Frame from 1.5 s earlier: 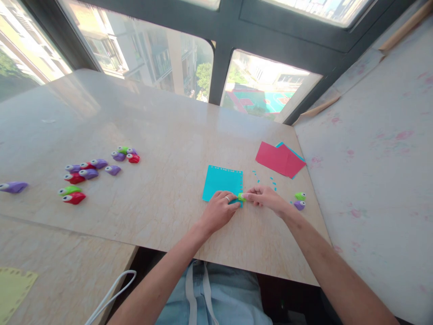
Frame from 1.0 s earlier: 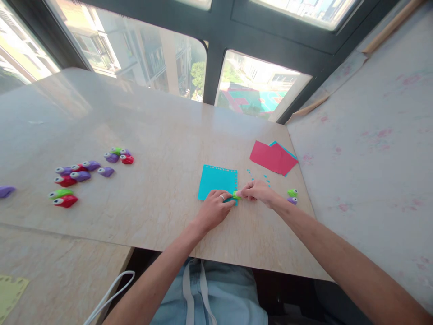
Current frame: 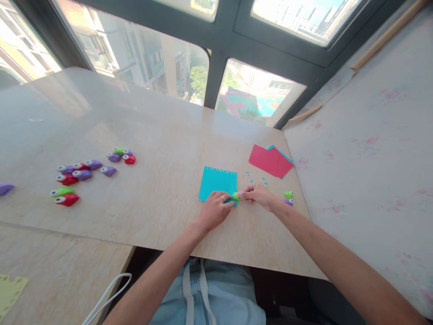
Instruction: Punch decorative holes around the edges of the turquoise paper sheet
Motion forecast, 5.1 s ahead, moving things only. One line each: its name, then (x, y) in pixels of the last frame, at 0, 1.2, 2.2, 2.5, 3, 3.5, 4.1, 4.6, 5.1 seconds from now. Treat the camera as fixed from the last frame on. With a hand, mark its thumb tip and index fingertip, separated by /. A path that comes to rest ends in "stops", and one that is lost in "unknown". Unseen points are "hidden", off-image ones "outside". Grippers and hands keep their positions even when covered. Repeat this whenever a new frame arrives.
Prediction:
green craft punch: (237, 196) (267, 207) (287, 208) stops
left hand: (232, 206)/(234, 205) (226, 205)/(230, 203) (225, 205)/(229, 203) (225, 204)/(228, 203) (224, 206)/(228, 204) (197, 196)/(202, 192) (108, 176)/(94, 170) (112, 172)/(104, 168) (114, 173)/(106, 170)
right hand: (236, 195)/(244, 197) (267, 209)/(267, 206) (288, 213)/(289, 207) (272, 221)/(269, 219) (241, 210)/(237, 211) stops

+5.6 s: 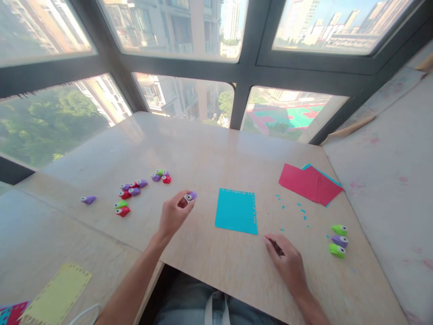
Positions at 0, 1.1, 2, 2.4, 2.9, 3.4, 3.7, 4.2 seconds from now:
purple craft punch: (191, 196) (268, 235) (263, 234) (269, 230) (265, 225) stops
left hand: (194, 200)/(192, 195) (267, 237)/(273, 231) (261, 237)/(266, 222) (256, 232)/(265, 226) (254, 234)/(252, 222) (245, 228)/(253, 220) (246, 230)/(253, 225) (250, 232)/(258, 231)
right hand: (268, 240)/(264, 240) (269, 237)/(264, 228) (269, 239)/(260, 227) (273, 234)/(266, 226) (268, 226)/(261, 223) (265, 226)/(262, 221) (263, 225)/(260, 221) (263, 222)/(262, 220)

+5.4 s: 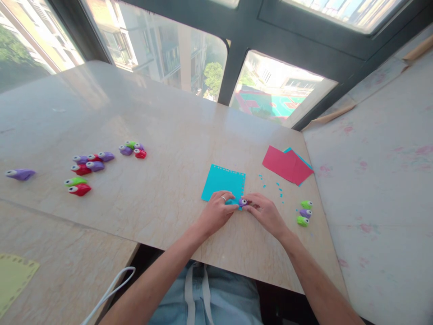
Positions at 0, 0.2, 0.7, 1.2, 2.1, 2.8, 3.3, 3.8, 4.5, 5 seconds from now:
right hand: (245, 206)/(239, 200) (244, 206)/(239, 200) (241, 204)/(238, 199) (244, 207)/(241, 201) (241, 202)/(239, 197) (242, 197)/(245, 198) (240, 198)/(248, 201) (240, 198)/(249, 201) (246, 194)/(249, 201) (241, 203)/(239, 196)

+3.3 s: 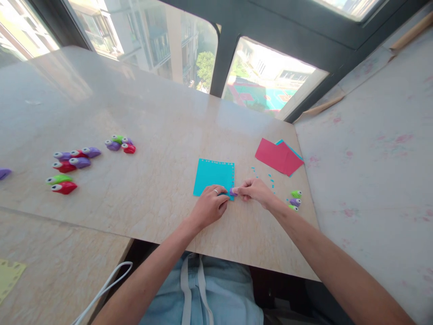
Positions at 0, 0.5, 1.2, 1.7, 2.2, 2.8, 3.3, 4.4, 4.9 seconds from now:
purple craft punch: (233, 191) (234, 191) (234, 191) (237, 191) (250, 193) (277, 204) (287, 208) stops
red craft punch: (129, 149) (129, 149) (129, 149) (129, 149) (129, 149) (129, 149) (129, 149) (127, 149) (137, 155)
left hand: (227, 201)/(230, 201) (227, 201)/(230, 202) (226, 201)/(230, 202) (223, 201)/(226, 201) (223, 201)/(226, 202) (222, 200)/(224, 201) (222, 201)/(225, 201) (131, 154)/(121, 146) (139, 158)/(134, 154)
right hand: (232, 191)/(241, 193) (232, 191)/(242, 193) (238, 186)/(242, 193) (234, 195)/(232, 188) (248, 196)/(247, 190) (275, 205)/(277, 202) (285, 208)/(288, 203) unknown

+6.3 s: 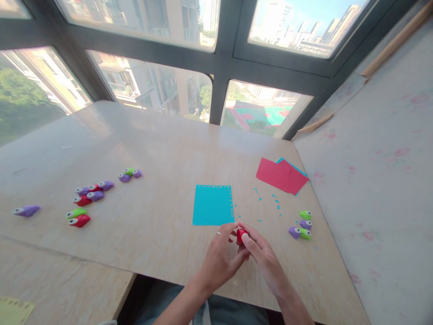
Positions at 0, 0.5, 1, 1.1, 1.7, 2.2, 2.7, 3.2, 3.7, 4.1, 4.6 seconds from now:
red craft punch: (241, 236) (241, 241) (250, 230) (253, 225) (247, 219) (249, 219) (249, 219) (246, 220) stops
left hand: (244, 247)/(241, 227) (245, 250)/(241, 236) (231, 236)/(234, 224) (229, 231)/(230, 217) (231, 227)/(228, 213) (224, 214)/(226, 211) (228, 219)/(226, 215) (225, 218)/(226, 217) (231, 226)/(230, 226) (231, 229)/(231, 231) (232, 231)/(229, 234)
right hand: (244, 234)/(236, 224) (245, 237)/(233, 230) (246, 234)/(244, 229) (249, 229)/(247, 223) (246, 224)/(242, 217) (249, 223)/(249, 216) (249, 223)/(248, 216) (247, 224)/(247, 217) (248, 224)/(248, 216) (248, 217)/(249, 215) (244, 215)/(246, 216)

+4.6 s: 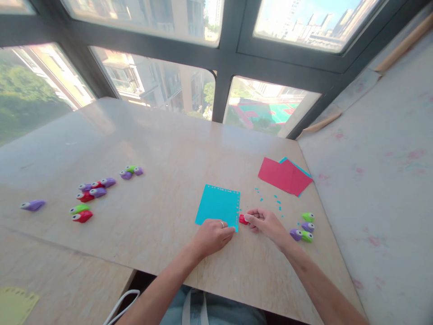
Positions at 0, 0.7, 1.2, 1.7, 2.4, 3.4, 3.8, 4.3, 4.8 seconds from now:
left hand: (231, 231)/(228, 234) (230, 228)/(234, 224) (230, 230)/(235, 224) (230, 227)/(234, 222) (229, 225)/(230, 226) (237, 234)/(237, 232) (228, 219)/(228, 202) stops
right hand: (245, 215)/(246, 216) (245, 218)/(242, 218) (245, 217)/(242, 218) (239, 218)/(240, 213) (243, 223)/(243, 213) (242, 224)/(236, 219) (241, 225)/(239, 216) (239, 217)/(244, 222) (239, 218)/(244, 223)

